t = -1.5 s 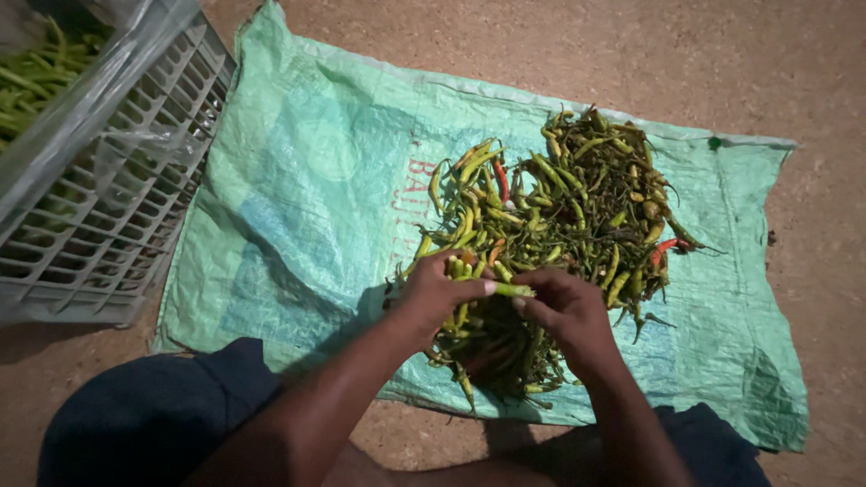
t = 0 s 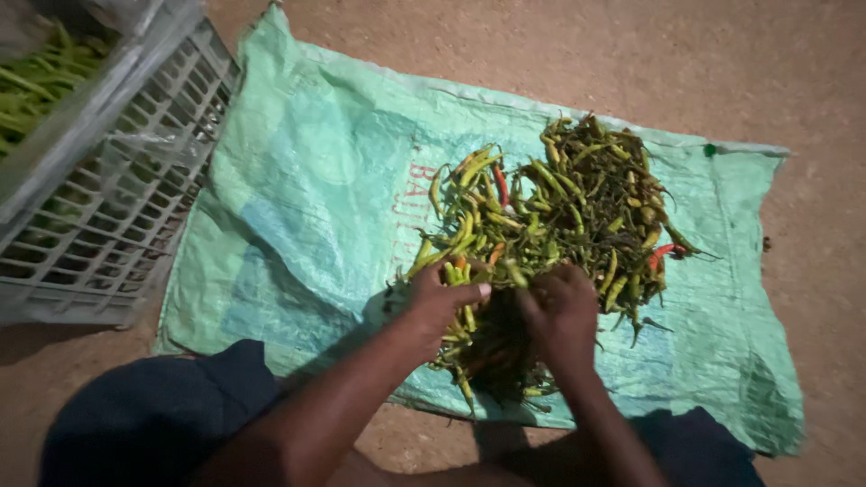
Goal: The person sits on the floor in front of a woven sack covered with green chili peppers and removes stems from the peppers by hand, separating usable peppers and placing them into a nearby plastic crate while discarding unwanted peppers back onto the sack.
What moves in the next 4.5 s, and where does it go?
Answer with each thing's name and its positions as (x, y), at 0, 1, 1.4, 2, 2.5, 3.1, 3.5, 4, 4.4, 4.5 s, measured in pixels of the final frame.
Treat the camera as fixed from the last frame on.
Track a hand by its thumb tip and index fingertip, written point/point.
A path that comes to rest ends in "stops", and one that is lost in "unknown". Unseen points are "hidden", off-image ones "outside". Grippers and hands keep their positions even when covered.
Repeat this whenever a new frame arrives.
bunch of destemmed green chilies: (463, 289) (466, 297) (463, 286) (481, 314) (484, 320) (483, 311) (465, 273) (455, 256) stops
tapered green chili: hidden (538, 318) (524, 300) (487, 346) (497, 331) (499, 318) hidden hidden hidden hidden
left hand: (485, 292)/(481, 270) (486, 288)/(480, 279) (478, 278)/(482, 271) (497, 323)/(511, 306) (492, 330)/(500, 307) (488, 323)/(504, 302) (479, 279)/(487, 261) (474, 264)/(456, 248) stops
right hand: (524, 291)/(533, 285) (543, 319)/(550, 326) (529, 302)/(531, 288) (520, 304)/(517, 314) (549, 283)/(558, 268) (534, 296)/(528, 294) (511, 314)/(514, 303) (489, 322)/(493, 313) stops

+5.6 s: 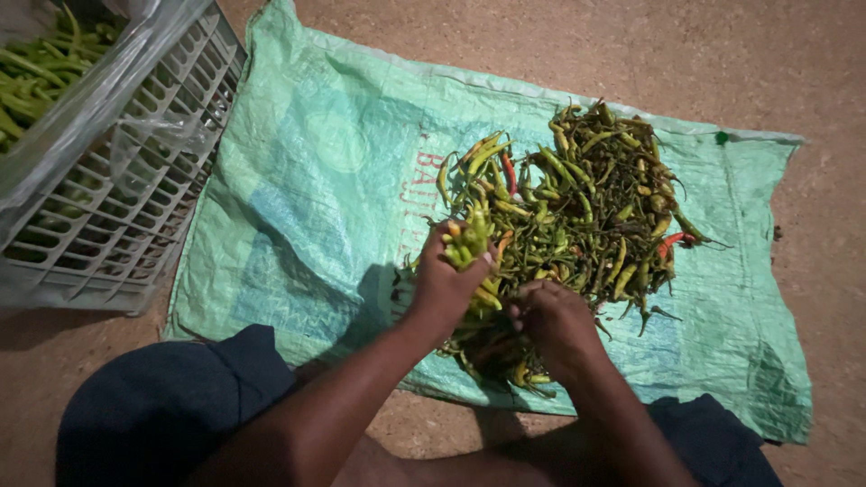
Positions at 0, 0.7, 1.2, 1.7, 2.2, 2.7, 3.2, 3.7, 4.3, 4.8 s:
bunch of destemmed green chilies: (468, 252) (335, 186) hidden hidden hidden hidden hidden hidden hidden hidden
bunch of green chilies: hidden hidden hidden hidden hidden hidden hidden (476, 260) (475, 283) (480, 310)
left hand: (484, 256)/(472, 239) (325, 148)/(330, 141) outside (334, 146)/(324, 116) (457, 259)/(456, 230) (472, 253)/(475, 241) (480, 234)/(481, 227) (475, 234)/(481, 231) (486, 255)/(494, 248) (498, 262)/(518, 276)
right hand: (527, 295)/(523, 299) (553, 278)/(568, 264) (530, 285)/(537, 276) (502, 291)/(513, 283) (517, 295)/(519, 273) (544, 275)/(549, 262) (567, 185)/(582, 178) (624, 267)/(626, 253) (549, 252)/(560, 248) (550, 327)/(552, 301)

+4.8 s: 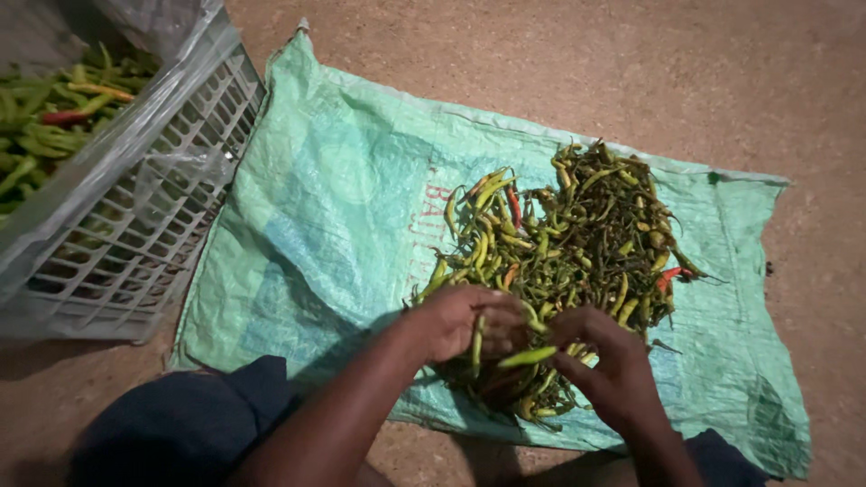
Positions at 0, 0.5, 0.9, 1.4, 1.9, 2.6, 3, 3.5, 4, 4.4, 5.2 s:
bunch of green chilies: (480, 338) (482, 333) (471, 318) (478, 338) (476, 328) hidden hidden hidden hidden hidden (473, 309)
long green chili: hidden hidden hidden hidden hidden hidden hidden (592, 317) (590, 285) (581, 289) (531, 279)
left hand: (499, 291)/(518, 304) (503, 311)/(515, 313) (482, 301)/(493, 284) (519, 332)/(524, 312) (512, 313)/(501, 313) (490, 359)/(490, 357) (483, 357)/(483, 351) (485, 366)/(483, 370) (483, 366)/(483, 373) (489, 366)/(483, 371) (509, 287)/(504, 282)
right hand: (552, 357)/(554, 332) (562, 318)/(570, 306) (521, 324)/(533, 305) (521, 336)/(520, 336) (508, 347)/(515, 331) (587, 338)/(591, 331) (546, 375)/(569, 381) (597, 356)/(594, 361) (587, 322)/(584, 309) (583, 323)/(581, 307) (530, 324)/(534, 310)

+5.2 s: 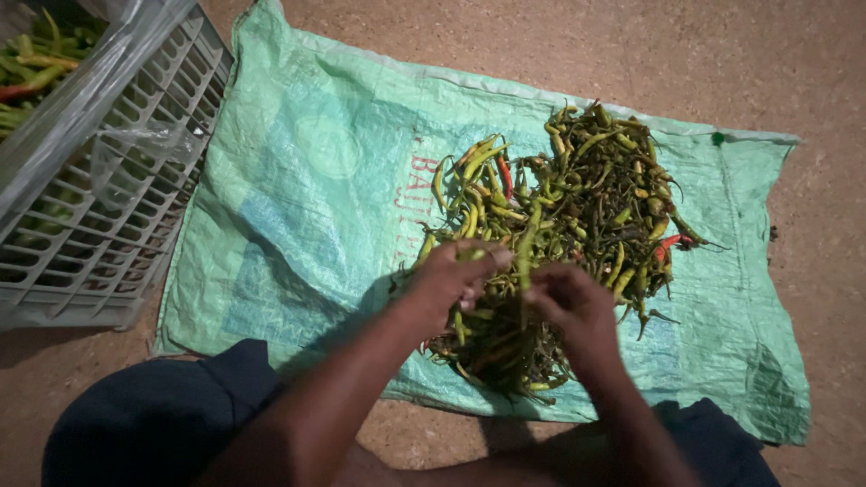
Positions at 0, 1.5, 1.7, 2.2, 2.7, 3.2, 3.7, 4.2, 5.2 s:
bunch of green chilies: (467, 284) (435, 255) (433, 262) (432, 258) (472, 281) (431, 230) (449, 243) (481, 293) (428, 257)
left hand: (503, 261)/(499, 255) (452, 249)/(438, 234) (447, 265)/(438, 241) (434, 261)/(431, 241) (512, 286)/(508, 271) (456, 216)/(455, 216) (475, 232)/(465, 234) (509, 309)/(511, 287) (440, 211)/(432, 231)
right hand: (526, 297)/(530, 283) (467, 347)/(450, 310) (469, 341)/(452, 313) (499, 328)/(490, 310) (516, 305)/(510, 301) (560, 266)/(563, 271) (482, 324)/(481, 315) (540, 283)/(526, 294) (488, 181)/(473, 159)

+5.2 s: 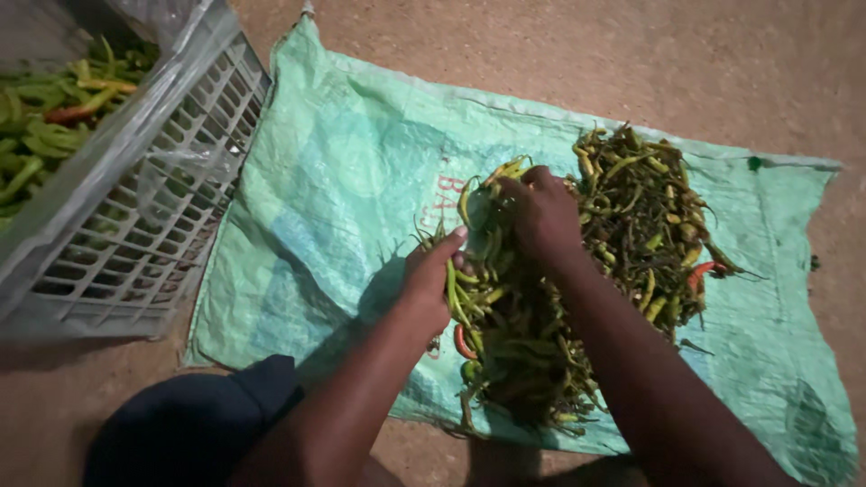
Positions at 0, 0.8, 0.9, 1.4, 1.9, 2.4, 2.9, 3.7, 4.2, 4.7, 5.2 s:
bunch of green chilies: (449, 273) (453, 270) (454, 271) (464, 272) (484, 279) (469, 267) (458, 266) (496, 301) (498, 321) (488, 306) (500, 320)
left hand: (463, 228)/(454, 247) (454, 229)/(451, 233) (455, 232)/(451, 236) (473, 232)/(472, 229) (510, 250)/(497, 244) (483, 227)/(477, 228) (463, 222)/(458, 227) (533, 276)/(529, 273) (540, 316)/(532, 298) (520, 306)/(513, 280) (534, 328)/(522, 298)
right hand: (512, 199)/(497, 177) (502, 201)/(510, 190) (499, 208)/(504, 188) (564, 208)/(575, 198) (532, 269)/(543, 272) (508, 155)/(508, 142) (508, 188)/(517, 184) (560, 309)/(568, 329) (550, 314)/(544, 316) (551, 311)/(541, 303) (547, 309)/(538, 307)

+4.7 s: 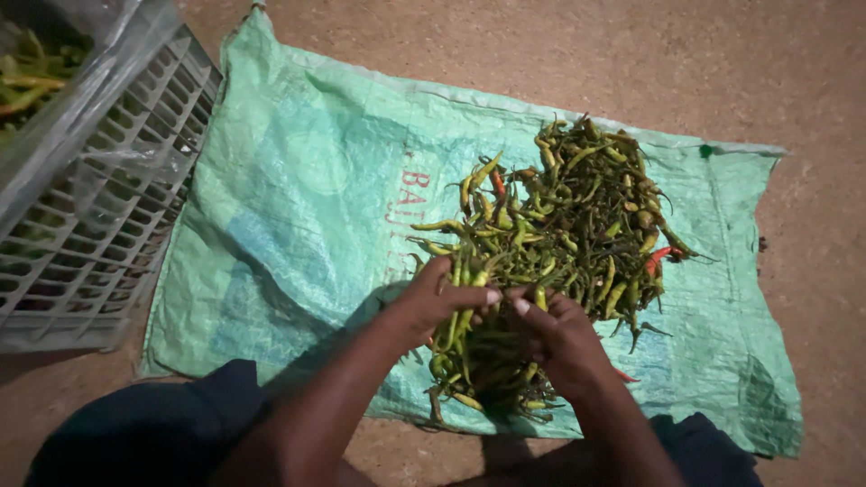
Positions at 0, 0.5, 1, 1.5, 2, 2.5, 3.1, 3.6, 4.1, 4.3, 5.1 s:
bunch of green chilies: (460, 300) (472, 313) (474, 306) (476, 310) (472, 313) (475, 310) (476, 305) (474, 311) (476, 312) (477, 313) (472, 327)
left hand: (491, 298)/(484, 273) (505, 319)/(493, 290) (498, 328)/(492, 298) (499, 324)/(487, 300) (499, 309)/(484, 286) (500, 321)/(486, 283) (498, 310)/(488, 279) (508, 315)/(492, 292) (510, 328)/(502, 286) (505, 324)/(500, 291) (501, 333)/(499, 295)
right hand: (522, 302)/(512, 295) (517, 300)/(510, 299) (524, 300)/(523, 306) (564, 290)/(573, 291) (538, 295)/(526, 299) (535, 297)/(538, 313) (517, 309)/(514, 304) (564, 287)/(541, 288) (525, 301)/(524, 297) (535, 298)/(545, 295) (505, 320)/(510, 316)

